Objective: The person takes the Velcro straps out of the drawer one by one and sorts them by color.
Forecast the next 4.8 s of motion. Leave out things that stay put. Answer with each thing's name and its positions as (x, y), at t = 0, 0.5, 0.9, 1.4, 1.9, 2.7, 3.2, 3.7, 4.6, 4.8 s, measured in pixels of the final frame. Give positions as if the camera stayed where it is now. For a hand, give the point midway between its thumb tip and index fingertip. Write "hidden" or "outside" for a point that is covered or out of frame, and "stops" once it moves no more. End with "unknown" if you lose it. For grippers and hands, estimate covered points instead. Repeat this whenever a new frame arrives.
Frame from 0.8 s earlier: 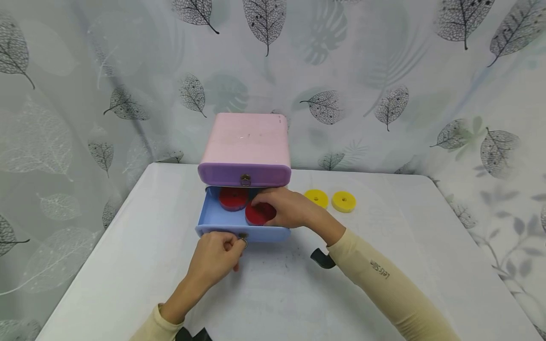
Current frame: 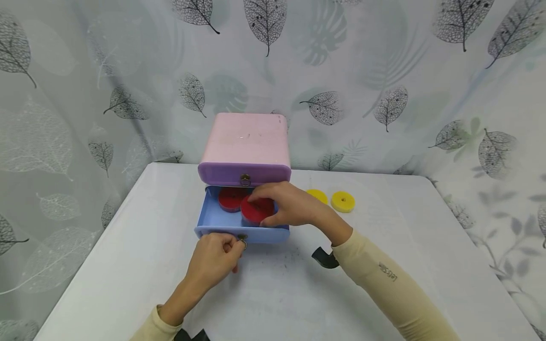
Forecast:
red Velcro roll: (258, 209) (259, 207) (264, 207) (273, 208) (281, 206) (300, 203) (311, 203) (317, 210) (319, 223) (318, 224)
right hand: (256, 215) (258, 211) (264, 210) (273, 208) (280, 207) (296, 206) (311, 205) (317, 211) (317, 223) (316, 226)

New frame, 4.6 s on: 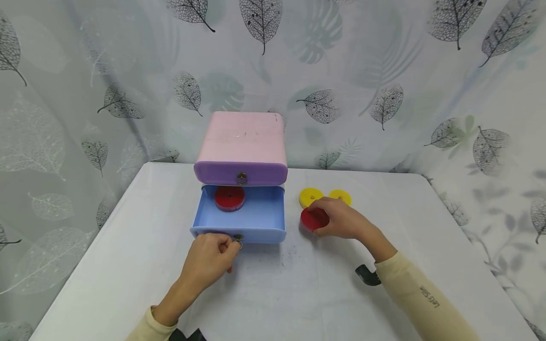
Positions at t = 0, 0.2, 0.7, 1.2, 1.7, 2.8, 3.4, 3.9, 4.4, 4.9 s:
red Velcro roll: (229, 198) (229, 198) (229, 198) (229, 198) (229, 198) (229, 198) (229, 201) (229, 202) (235, 211) (239, 216)
right hand: (314, 222) (313, 224) (314, 229) (312, 219) (283, 207) (249, 205) (237, 210) (232, 212) (235, 219) (238, 224)

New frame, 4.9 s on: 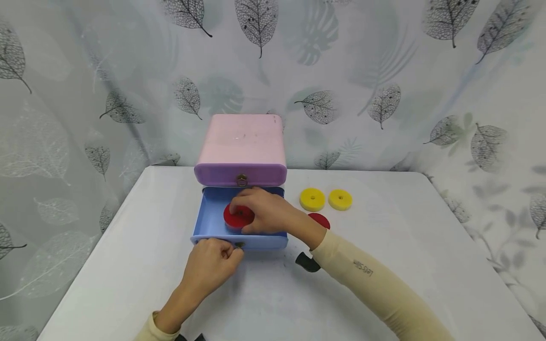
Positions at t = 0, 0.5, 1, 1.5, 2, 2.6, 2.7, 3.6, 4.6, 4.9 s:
red Velcro roll: (239, 217) (239, 214) (245, 210) (257, 205) (268, 204) (287, 200) (291, 199) (324, 200) (343, 209) (344, 213)
right hand: (238, 224) (239, 223) (244, 218) (256, 213) (268, 213) (287, 209) (290, 208) (323, 208) (343, 215) (344, 218)

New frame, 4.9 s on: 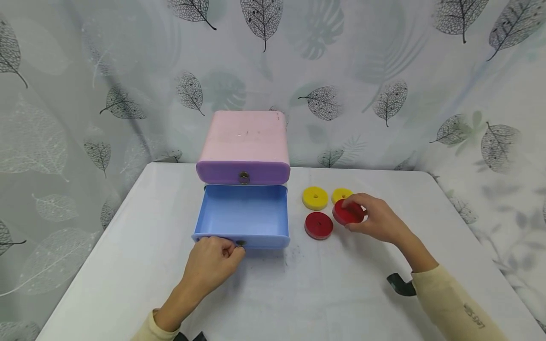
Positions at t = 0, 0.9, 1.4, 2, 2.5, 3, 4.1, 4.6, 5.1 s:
blue plastic drawer: (242, 222) (242, 221) (243, 221) (242, 218) (244, 204) (245, 195) stops
purple plastic drawer: hidden hidden hidden hidden (257, 215) (257, 215) (249, 209) (250, 214) (247, 221)
red Velcro roll: (348, 212) (349, 222) stops
left hand: (232, 259) (232, 259) (231, 259) (231, 253) (243, 226) (247, 209) (248, 217) (248, 226) (244, 240)

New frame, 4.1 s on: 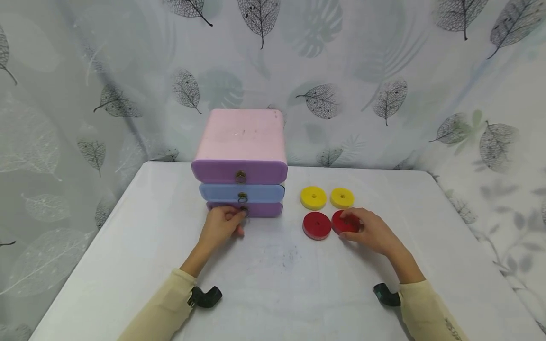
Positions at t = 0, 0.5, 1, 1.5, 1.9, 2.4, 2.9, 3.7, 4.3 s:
purple plastic drawer: (245, 209) (246, 215) (242, 222) (240, 229) (242, 232) stops
green Velcro roll: hidden hidden (259, 218) (259, 218) (259, 218) (258, 226) (258, 226) (259, 230) (263, 227)
left hand: (245, 217) (245, 226) (240, 240) (238, 252) (238, 257) (237, 261) stops
right hand: (343, 227) (344, 227) (344, 221) (305, 212) (270, 219) (254, 227) (251, 232) (258, 231) (261, 229)

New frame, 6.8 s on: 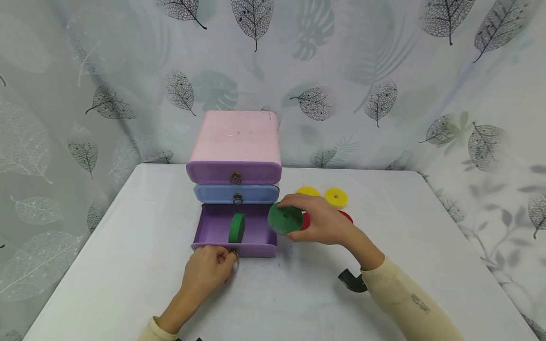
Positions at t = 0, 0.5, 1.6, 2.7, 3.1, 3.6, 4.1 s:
green Velcro roll: (285, 219) (295, 225) (308, 251) (309, 262) stops
right hand: (286, 221) (295, 228) (307, 252) (296, 244) (276, 238) (263, 234) (247, 235)

